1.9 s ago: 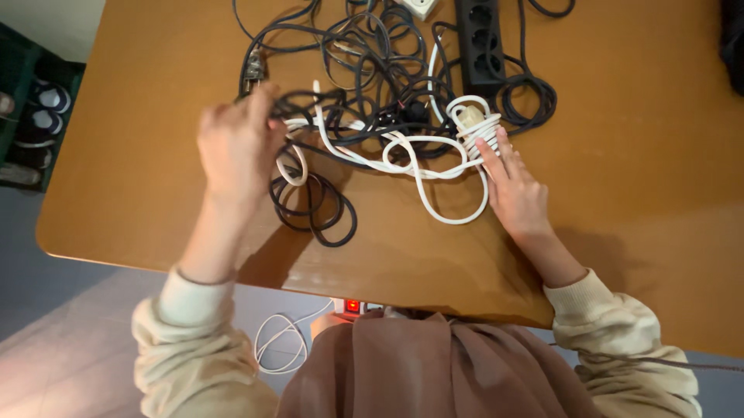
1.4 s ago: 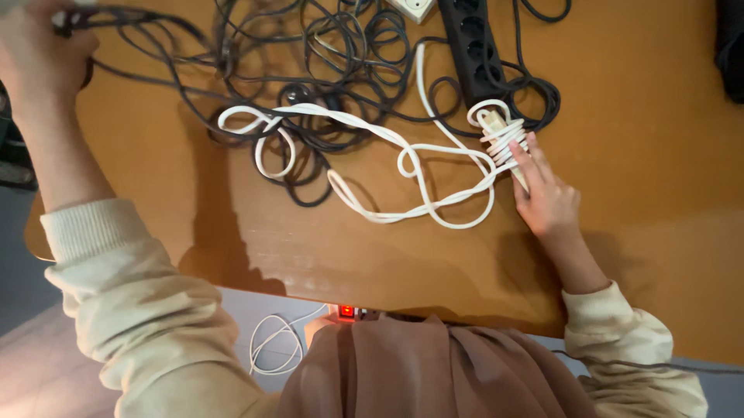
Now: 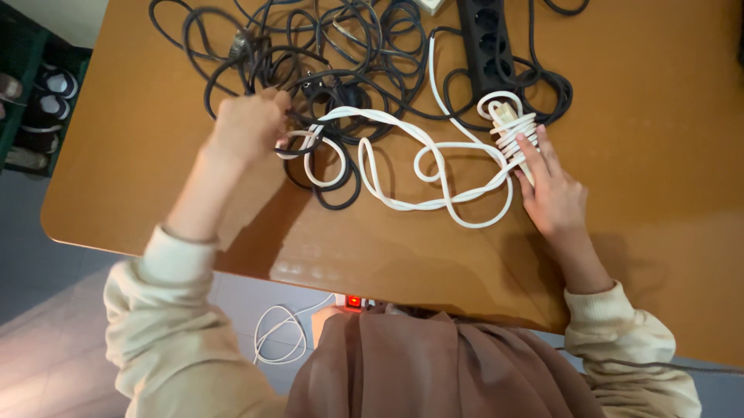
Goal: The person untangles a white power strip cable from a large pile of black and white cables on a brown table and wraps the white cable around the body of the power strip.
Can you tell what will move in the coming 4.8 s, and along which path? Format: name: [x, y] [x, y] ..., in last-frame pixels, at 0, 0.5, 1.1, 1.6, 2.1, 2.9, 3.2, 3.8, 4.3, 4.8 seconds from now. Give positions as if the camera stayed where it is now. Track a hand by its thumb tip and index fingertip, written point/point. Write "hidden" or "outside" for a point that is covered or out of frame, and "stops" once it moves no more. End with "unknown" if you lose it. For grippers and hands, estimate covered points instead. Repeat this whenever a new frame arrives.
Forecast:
white power strip with white cable: [515, 139] [517, 138] [514, 137] [515, 134] [527, 137] [551, 139] [559, 165] [606, 102] [545, 94] [561, 100]
tangled black cables: [300, 99] [294, 128] [327, 125] stops
left hand: [282, 133]/[278, 115] [310, 155]/[302, 147] [335, 148]/[323, 168] [315, 80]/[301, 63] [424, 107]/[397, 27] [424, 114]/[420, 107] [331, 57]/[336, 78] [380, 135]/[415, 90] [480, 267]/[491, 249] [451, 214]/[463, 180]
right hand: [517, 172]/[520, 137] [518, 169]/[523, 135] [514, 168]/[521, 133] [513, 170]/[519, 136] [526, 168]/[540, 125] [548, 172]/[549, 149] [564, 206]/[565, 195] [605, 142]/[642, 109] [545, 126]/[569, 88] [554, 133]/[567, 105]

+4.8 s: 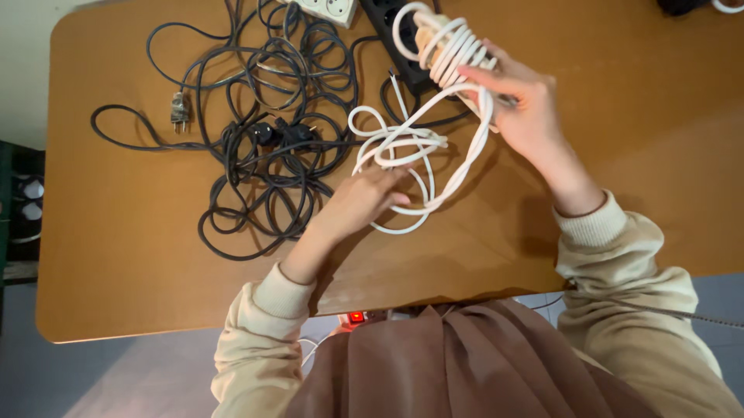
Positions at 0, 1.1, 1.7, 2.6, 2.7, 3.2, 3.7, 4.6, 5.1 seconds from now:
white power strip with white cable: [460, 64] [458, 107] [450, 112] [467, 93] [461, 94] [449, 106] [449, 107] [441, 105] [440, 108]
left hand: [405, 203]/[407, 168] [393, 273]/[437, 249] [416, 300]/[479, 259] [331, 138]/[333, 111] [324, 122]/[314, 105] [339, 162]/[333, 145] [336, 271]/[381, 215] [322, 259]/[333, 161] [314, 236]/[334, 150]
right hand: [465, 97]/[463, 67] [486, 136]/[463, 116] [470, 142]/[460, 119] [480, 123]/[473, 96] [473, 125]/[466, 99] [463, 137]/[456, 111] [476, 135]/[461, 105] [463, 134]/[452, 110] [459, 136]/[449, 115]

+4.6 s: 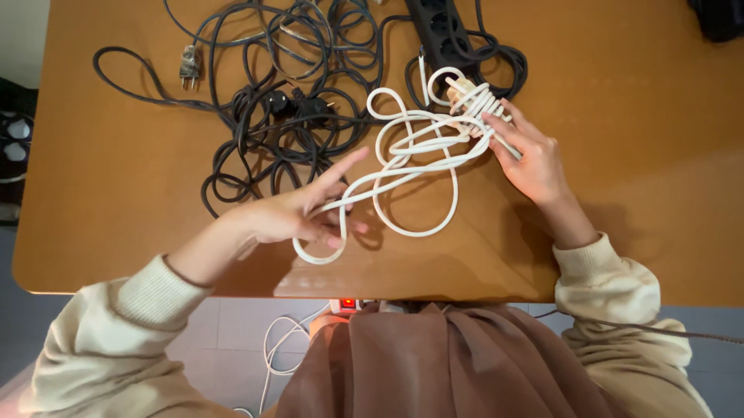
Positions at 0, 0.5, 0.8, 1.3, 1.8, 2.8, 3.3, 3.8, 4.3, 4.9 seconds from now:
white power strip with white cable: [480, 108] [478, 111] [482, 110] [480, 107] [479, 107] [480, 109] [481, 108] [492, 103] stops
left hand: [335, 247]/[359, 148] [332, 224]/[364, 137] [351, 197]/[336, 122] [295, 242]/[346, 193] [297, 173]/[302, 151] [310, 210]/[322, 178] [315, 205]/[324, 181] [371, 250]/[394, 230] [402, 263]/[402, 208] [430, 156]/[447, 131]
right hand: [492, 141]/[486, 115] [488, 143]/[482, 119] [491, 144]/[486, 116] [491, 142]/[485, 116] [489, 141]/[484, 113] [490, 141]/[485, 116] [490, 138]/[487, 113] [506, 135]/[493, 128] [507, 140]/[494, 136] [510, 139]/[494, 130]

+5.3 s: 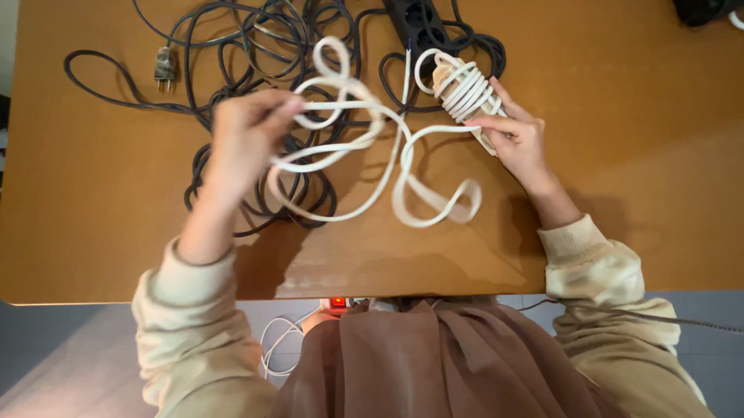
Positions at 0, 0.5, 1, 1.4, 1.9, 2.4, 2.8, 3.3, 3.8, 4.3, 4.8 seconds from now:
left hand: [293, 103]/[301, 101] [24, 127]/[31, 121] [29, 137]/[24, 124] [31, 144]/[16, 125] [308, 181]/[283, 139] [289, 156]/[273, 139] [279, 151]/[289, 129] [268, 162]/[287, 131] [222, 119]/[234, 91] [258, 172]/[287, 144] [349, 207]/[334, 205]
right hand: [490, 127]/[473, 117] [488, 126]/[474, 115] [491, 126]/[477, 114] [489, 127]/[475, 120] [495, 130]/[477, 122] [492, 130]/[477, 123] [494, 129]/[480, 121] [489, 119]/[516, 99] [483, 124]/[503, 100] [502, 107]/[507, 92] [495, 112]/[511, 77]

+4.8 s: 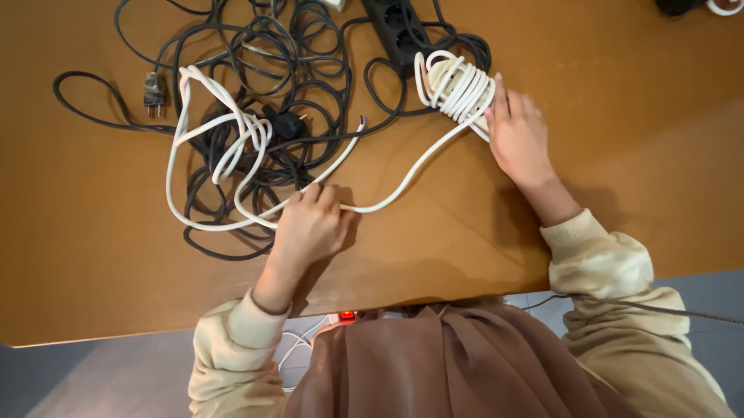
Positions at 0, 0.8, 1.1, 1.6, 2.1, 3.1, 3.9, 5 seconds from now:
white power strip with white cable: [463, 93] [460, 89] [457, 89] [456, 103] [472, 102] [475, 99] [464, 83] [439, 89]
left hand: [345, 217]/[330, 216] [318, 185]/[299, 192] [320, 188]/[298, 192] [340, 217]/[312, 215] [380, 207]/[353, 206] [400, 187]/[377, 190] [410, 190]/[385, 194] [352, 154]/[337, 140]
right hand: [486, 114]/[499, 78] [471, 126]/[490, 95] [467, 126]/[488, 92] [467, 134]/[484, 107] [492, 119]/[510, 110] [502, 112]/[507, 106] [451, 131]/[494, 92] [442, 142]/[471, 75]

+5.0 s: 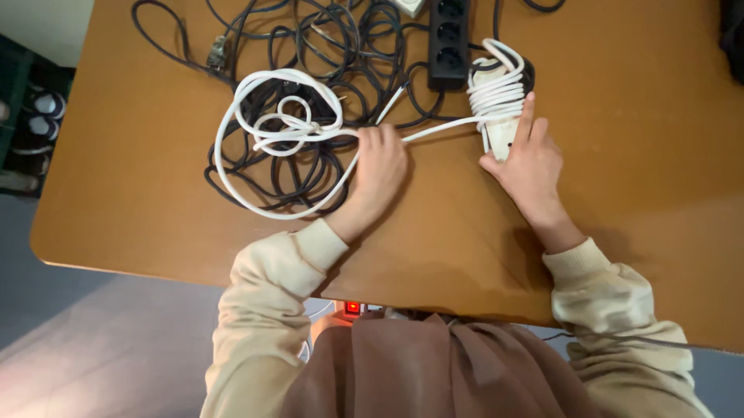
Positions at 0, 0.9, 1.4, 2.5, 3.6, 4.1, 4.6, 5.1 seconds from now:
left hand: [397, 149]/[386, 133] [482, 129]/[470, 127] [483, 137]/[480, 129] [486, 140]/[477, 138] [491, 145]/[477, 142] [492, 149]/[482, 149] [482, 133]/[473, 130] [472, 133]/[466, 125]
right hand: [488, 155]/[533, 95] [492, 151]/[545, 101] [493, 152]/[522, 121] [497, 145]/[522, 117] [499, 149]/[528, 123] [499, 148]/[530, 124] [495, 149]/[525, 125] [497, 147]/[517, 115]

